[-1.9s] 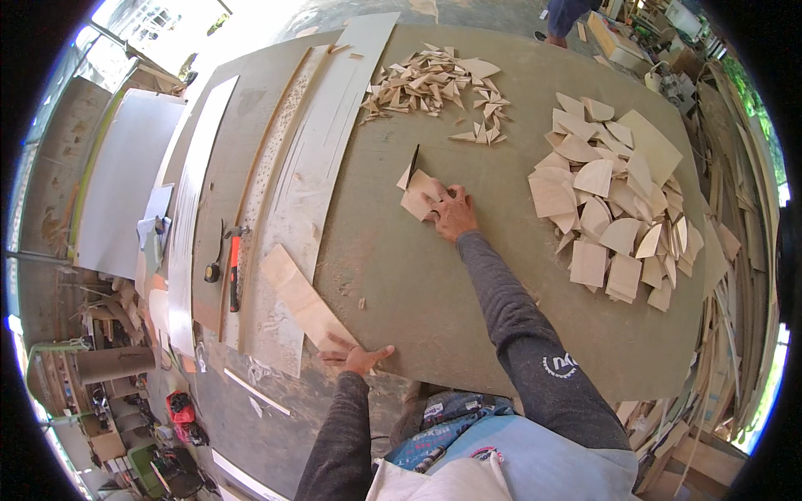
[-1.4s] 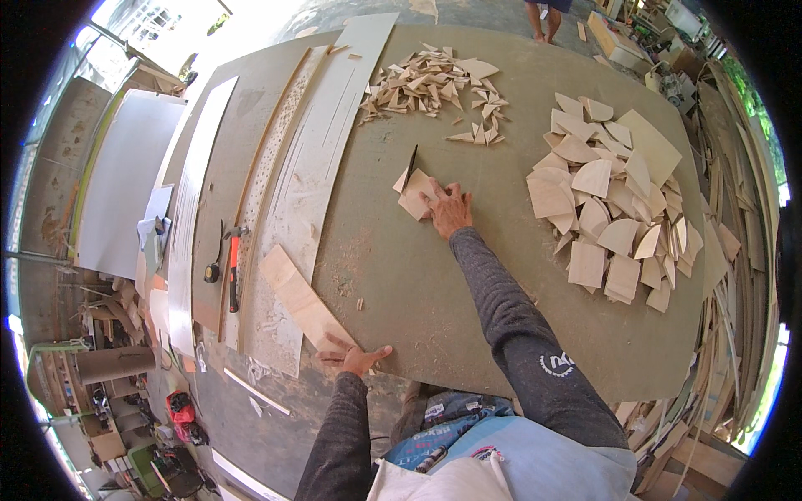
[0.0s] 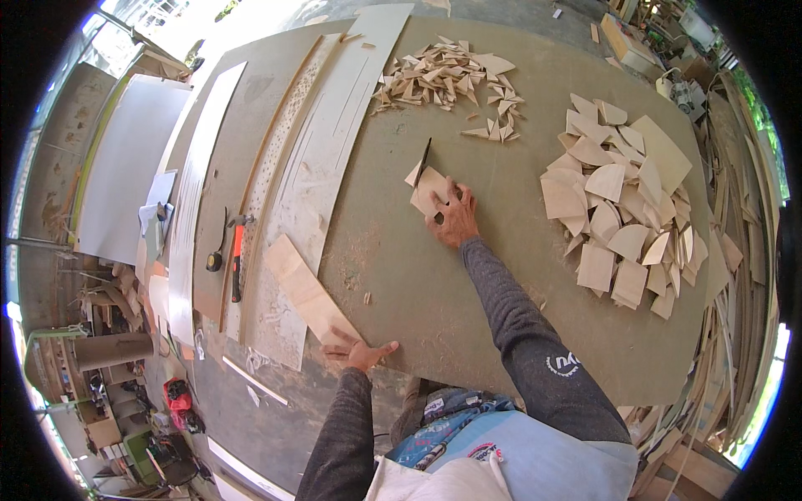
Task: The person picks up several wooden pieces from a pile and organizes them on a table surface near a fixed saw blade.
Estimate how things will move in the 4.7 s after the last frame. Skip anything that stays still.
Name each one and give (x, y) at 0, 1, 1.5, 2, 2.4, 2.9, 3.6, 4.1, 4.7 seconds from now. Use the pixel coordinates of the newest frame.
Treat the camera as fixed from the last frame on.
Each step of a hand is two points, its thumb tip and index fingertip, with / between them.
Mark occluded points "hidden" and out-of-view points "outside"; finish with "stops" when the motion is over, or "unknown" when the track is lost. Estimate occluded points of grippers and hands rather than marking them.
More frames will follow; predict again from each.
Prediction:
small square plywood piece: (430, 190) (429, 188) (429, 189) (430, 187) (430, 187) (430, 185) (439, 174) (434, 189) (432, 192)
right hand: (431, 220)/(434, 196) (432, 219)/(435, 194) (430, 218)/(435, 193) (430, 214)/(434, 190) (436, 209)/(435, 189) (438, 204)/(436, 188) (441, 192)/(440, 178) (439, 208)/(435, 192) (437, 212)/(434, 196)

